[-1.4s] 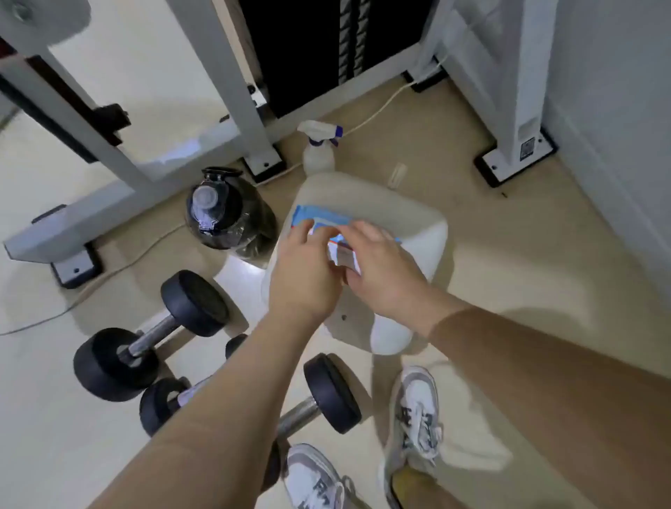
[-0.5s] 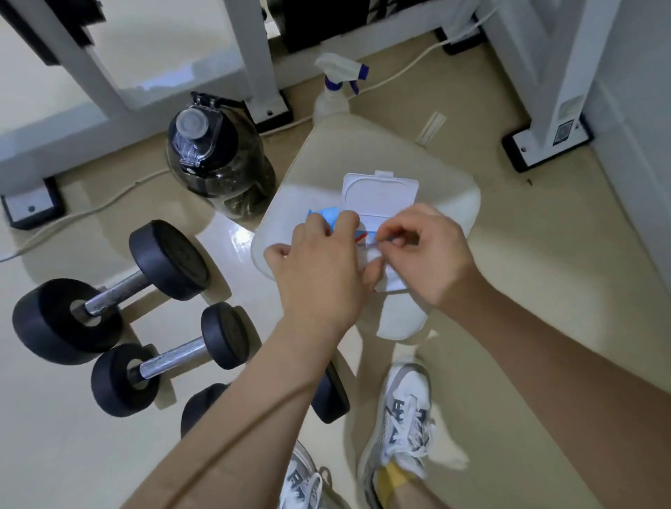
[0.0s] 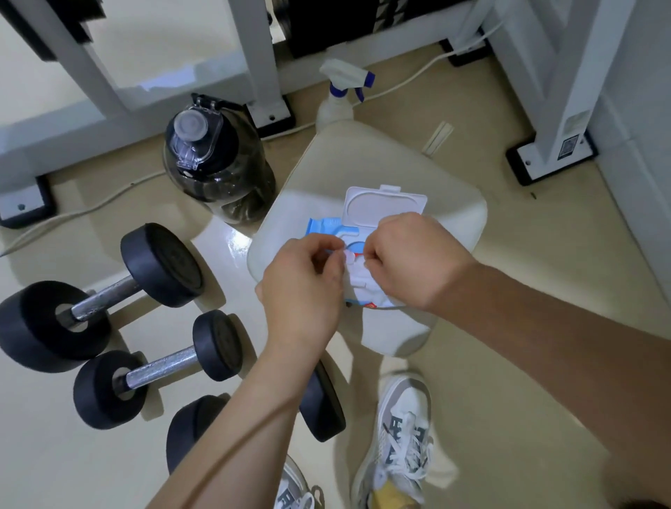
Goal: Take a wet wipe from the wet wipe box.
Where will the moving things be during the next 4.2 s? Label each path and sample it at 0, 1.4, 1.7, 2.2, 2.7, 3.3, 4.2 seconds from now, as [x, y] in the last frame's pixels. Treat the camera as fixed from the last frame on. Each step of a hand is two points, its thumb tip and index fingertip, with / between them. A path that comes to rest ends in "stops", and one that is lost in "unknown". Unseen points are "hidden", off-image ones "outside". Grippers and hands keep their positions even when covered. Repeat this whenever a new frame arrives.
blue and white wet wipe pack: [359, 257] [375, 256] [376, 259] [377, 258] [379, 257] [387, 252] [373, 251]
white wet wipe: hidden [381, 240] [383, 229] [394, 244] [408, 270] [416, 256] [352, 239]
left hand: [338, 248]/[344, 245] [378, 210]/[374, 234] [391, 240]/[368, 247] [355, 254]/[345, 251] [396, 267]/[397, 261] [392, 251]/[383, 244] [360, 250]/[364, 230]
right hand: [371, 250]/[380, 261] [373, 245]/[382, 225] [397, 226]/[396, 234] [409, 233]/[416, 228] [423, 262]/[407, 259] [459, 240]/[448, 245] [372, 275]/[351, 241]

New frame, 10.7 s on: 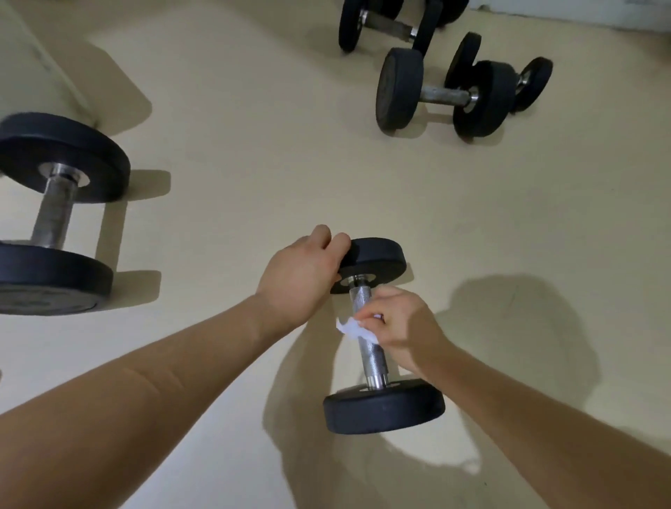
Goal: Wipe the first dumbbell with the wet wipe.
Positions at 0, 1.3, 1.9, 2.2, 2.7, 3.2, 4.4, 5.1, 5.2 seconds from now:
white wet wipe: [356, 330] [429, 333] [422, 332] [386, 321] [398, 333] [363, 315] [368, 314] [406, 318] [418, 344]
black dumbbell with chrome handle: [369, 334] [510, 332] [528, 332] [506, 344] [507, 347] [439, 342] [519, 376] [601, 383] [598, 375]
left hand: [329, 276]/[331, 256] [408, 327]/[428, 309] [429, 339]/[420, 351] [390, 351]/[397, 340] [398, 321]/[398, 319] [348, 337]/[355, 338] [418, 423]/[421, 371] [456, 408]/[455, 362] [442, 418]/[444, 369]
right hand: [365, 315]/[360, 322] [431, 322]/[429, 324] [414, 335]/[409, 334] [393, 312]/[390, 314] [394, 318]/[393, 326] [367, 298]/[364, 299] [384, 308]/[377, 310] [420, 321]/[420, 329] [429, 336]/[428, 343]

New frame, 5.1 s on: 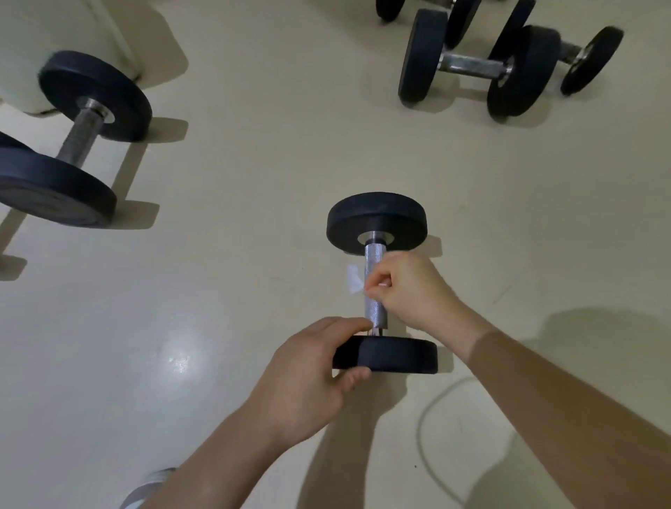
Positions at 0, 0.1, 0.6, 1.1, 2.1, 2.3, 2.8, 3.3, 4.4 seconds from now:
white wet wipe: [355, 278] [361, 305] [388, 275] [366, 333] [360, 324] hidden hidden hidden hidden
black dumbbell with chrome handle: [375, 285] [380, 285] [400, 308] [379, 357] [386, 317] [384, 315] [384, 309] [385, 311] [391, 317]
left hand: [369, 366]/[378, 321] [357, 376]/[370, 329] [371, 358]/[388, 346] [338, 469]/[353, 441] [309, 326]/[330, 295] [332, 327]/[336, 264] [328, 336]/[335, 265] [352, 318]/[335, 278] [333, 305]/[351, 312]
right hand: [370, 284]/[368, 292] [375, 300]/[371, 307] [407, 273]/[403, 280] [388, 350]/[378, 360] [374, 311]/[372, 309] [355, 303]/[345, 296] [375, 297]/[365, 295] [395, 345]/[390, 347] [476, 294]/[466, 270]

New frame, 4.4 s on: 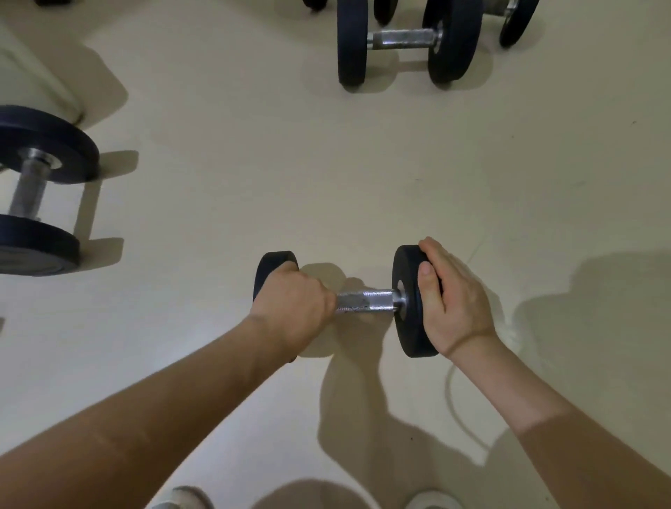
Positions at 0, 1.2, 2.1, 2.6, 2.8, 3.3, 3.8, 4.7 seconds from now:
black dumbbell with chrome handle: [353, 301] [355, 273] [355, 236] [353, 221] [352, 215] [355, 207] [353, 217] [348, 241]
left hand: [296, 302]/[316, 305] [288, 327]/[292, 254] [283, 242]/[286, 193] [290, 203]/[292, 165] [285, 184]/[292, 143] [292, 211]/[298, 174] [284, 248]/[301, 199] [260, 240]/[275, 236]
right hand: [426, 263]/[421, 241] [312, 281]/[307, 285] [325, 251]/[322, 244] [332, 224]/[327, 222] [391, 228]/[371, 216] [368, 182]/[355, 185] [347, 209]/[340, 206] [326, 202]/[318, 199]

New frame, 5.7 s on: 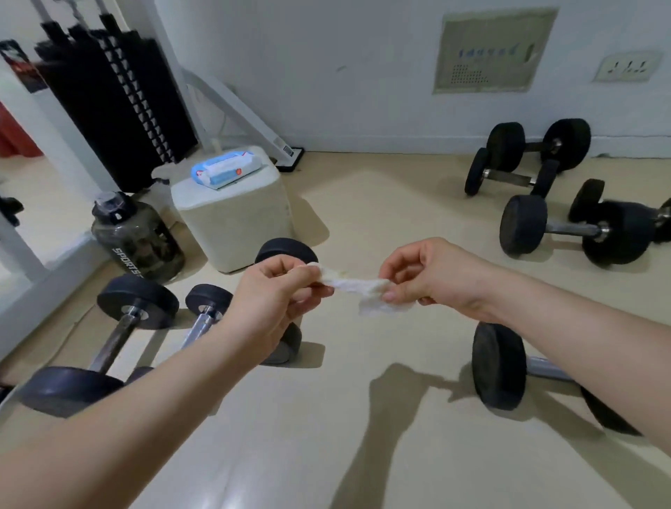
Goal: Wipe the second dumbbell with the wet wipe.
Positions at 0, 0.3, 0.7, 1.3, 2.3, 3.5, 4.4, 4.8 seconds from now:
white wet wipe: [365, 291] [274, 281] [260, 302] [284, 302] [291, 331] [282, 349] [302, 354] [319, 327]
black dumbbell with chrome handle: [281, 299] [281, 299] [281, 299] [276, 294] [296, 348] [297, 343] [318, 347] [333, 354]
left hand: [315, 271]/[307, 276] [262, 273]/[255, 256] [244, 278]/[246, 272] [269, 320]/[270, 303] [276, 400]/[289, 368] [256, 382]/[277, 366] [278, 401]/[289, 366] [291, 405]/[305, 371]
right hand: [381, 304]/[378, 287] [270, 303]/[267, 275] [259, 308]/[258, 304] [284, 278]/[281, 287] [290, 325]/[293, 320] [283, 351]/[279, 347] [305, 350]/[305, 345] [325, 329]/[323, 326]

